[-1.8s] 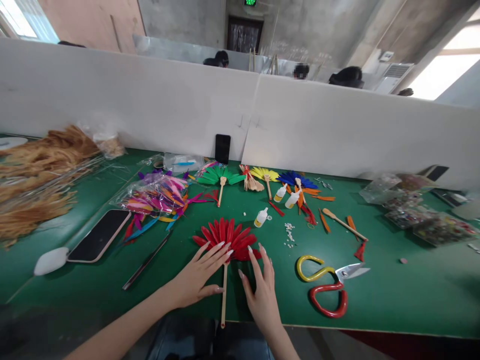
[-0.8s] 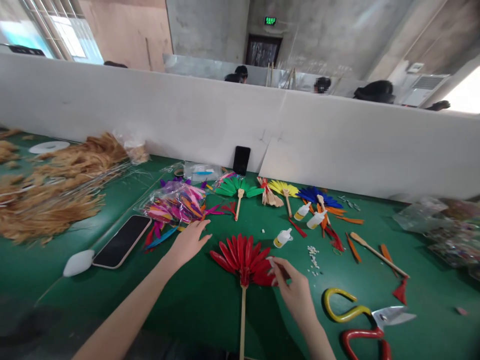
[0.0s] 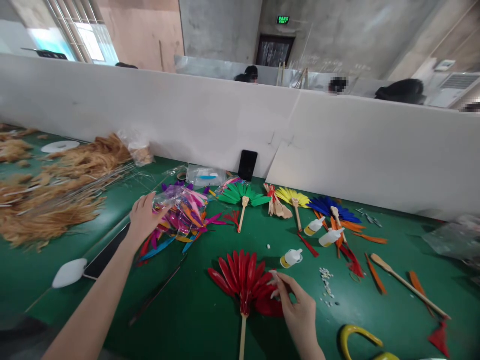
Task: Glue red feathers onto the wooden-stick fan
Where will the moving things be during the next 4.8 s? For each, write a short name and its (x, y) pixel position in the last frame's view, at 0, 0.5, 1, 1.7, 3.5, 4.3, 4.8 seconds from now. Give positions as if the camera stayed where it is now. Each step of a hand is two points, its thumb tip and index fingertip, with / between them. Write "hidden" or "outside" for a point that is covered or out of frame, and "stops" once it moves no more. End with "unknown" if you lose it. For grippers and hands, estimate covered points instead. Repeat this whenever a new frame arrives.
clear bag of purple and orange feathers: (180, 203) (184, 205) (227, 222) (253, 253) (196, 213) (188, 204) (188, 204)
red feather: hidden hidden hidden hidden (216, 233) (239, 344) (221, 282)
left hand: (171, 206)/(159, 195) (174, 195)/(173, 192) (197, 202)/(199, 195) (215, 243)/(226, 236) (171, 241)/(173, 243) (244, 322)/(235, 331) (224, 273)/(215, 267)
right hand: (279, 280)/(272, 275) (282, 281)/(280, 266) (245, 250)/(239, 231) (275, 294)/(270, 274) (208, 223)/(215, 209) (236, 352)/outside (258, 355)/(262, 317)

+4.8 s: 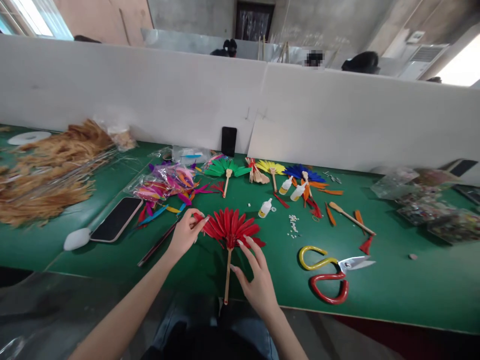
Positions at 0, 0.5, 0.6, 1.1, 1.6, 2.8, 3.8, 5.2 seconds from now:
left hand: (209, 218)/(202, 218) (208, 227)/(197, 227) (208, 227)/(197, 227) (211, 227)/(201, 225) (205, 227)/(197, 219) (201, 228)/(198, 229) (204, 230)/(201, 231) (205, 230)/(200, 228)
right hand: (238, 265)/(240, 242) (225, 274)/(236, 238) (225, 275)/(236, 238) (226, 269)/(231, 238) (227, 268)/(226, 242) (230, 271)/(236, 238) (230, 271)/(234, 240) unknown

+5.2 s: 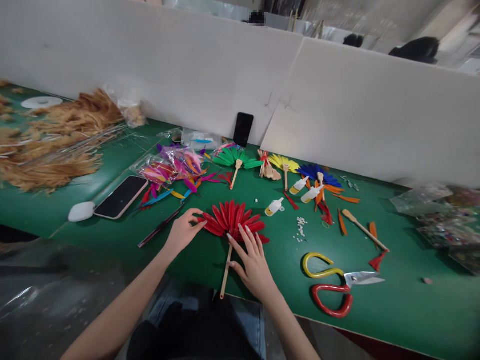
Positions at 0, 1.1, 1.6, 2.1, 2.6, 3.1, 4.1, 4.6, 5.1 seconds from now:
left hand: (207, 221)/(202, 217) (218, 246)/(222, 228) (206, 232)/(211, 228) (201, 220)/(197, 214) (208, 220)/(203, 228) (213, 220)/(206, 230) (213, 222)/(205, 232) (215, 224)/(204, 233) (199, 229)/(205, 217)

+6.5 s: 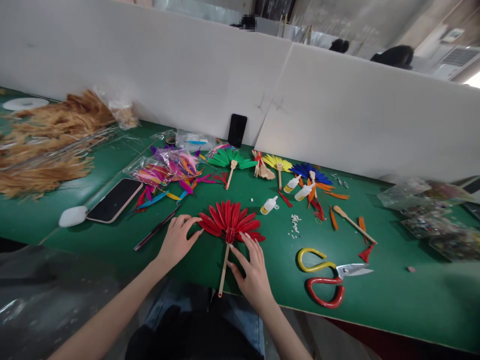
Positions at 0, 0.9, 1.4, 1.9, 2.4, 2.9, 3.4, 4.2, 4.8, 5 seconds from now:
left hand: (199, 229)/(200, 221) (201, 222)/(193, 230) (203, 223)/(194, 229) (207, 217)/(199, 220) (207, 217)/(202, 217) (189, 220)/(193, 214) (193, 250)/(195, 240) (184, 263)/(186, 250) (171, 230)/(168, 219) (163, 209)/(159, 198)
right hand: (236, 261)/(230, 246) (234, 261)/(230, 247) (234, 262)/(231, 247) (235, 262)/(231, 249) (239, 262)/(233, 249) (237, 261)/(233, 248) (251, 260)/(250, 270) (266, 257)/(272, 262) (268, 213)/(287, 202) (263, 208)/(271, 199)

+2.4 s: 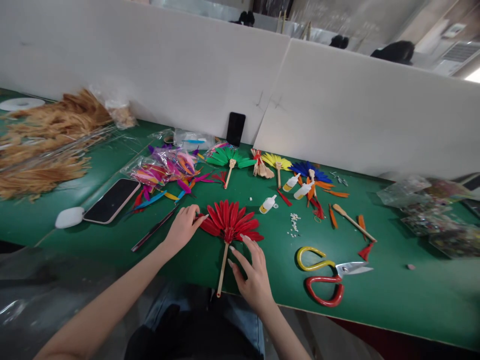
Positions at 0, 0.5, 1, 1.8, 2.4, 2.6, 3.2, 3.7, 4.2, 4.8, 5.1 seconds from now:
clear bag of pink, red and yellow feathers: (149, 173) (149, 173) (149, 173) (149, 173) (149, 173) (149, 173) (152, 177) (134, 159) (197, 223) (211, 229) (210, 229)
small glue bottle with yellow label: (268, 204) (268, 204) (268, 204) (268, 204) (268, 204) (267, 205) (267, 208) (265, 216) stops
left hand: (205, 216)/(200, 217) (187, 220)/(191, 214) (191, 251)/(192, 240) (181, 264)/(183, 251) (168, 230)/(165, 220) (161, 209)/(157, 198) (155, 172)/(139, 168) (132, 150)/(124, 139) (193, 195)/(189, 173) (191, 210)/(201, 202) (202, 207)/(201, 212)
right hand: (238, 262)/(231, 249) (236, 261)/(231, 248) (250, 259)/(248, 270) (264, 256)/(271, 261) (267, 212)/(286, 201) (261, 207)/(270, 198) (260, 208)/(267, 202) (266, 210)/(287, 197) (223, 216)/(220, 195) (240, 218)/(234, 218) (241, 219)/(232, 221)

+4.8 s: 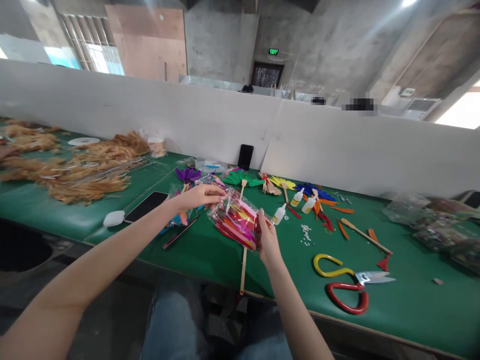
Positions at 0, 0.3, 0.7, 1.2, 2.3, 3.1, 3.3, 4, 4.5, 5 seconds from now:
clear bag of pink, red and yellow feathers: (236, 218) (236, 218) (236, 219) (239, 219) (243, 221) (241, 222) (241, 222) (241, 217) (247, 216) (239, 197)
red feather: hidden hidden hidden hidden hidden hidden hidden hidden (227, 179) (169, 237)
left hand: (222, 201)/(227, 198) (230, 200)/(228, 206) (226, 204)/(235, 201) (230, 195)/(230, 204) (228, 202)/(236, 202) (241, 203)/(240, 209) (242, 201)/(240, 207) (236, 192)/(238, 197) (210, 170)/(212, 175) (162, 222)/(161, 226)
right hand: (260, 210)/(253, 215) (261, 211)/(251, 217) (256, 211)/(250, 215) (261, 211)/(253, 216) (266, 216)/(259, 220) (263, 216)/(253, 217) (263, 215)/(253, 217) (257, 214)/(254, 215) (261, 216)/(259, 216) (248, 196)/(246, 199)

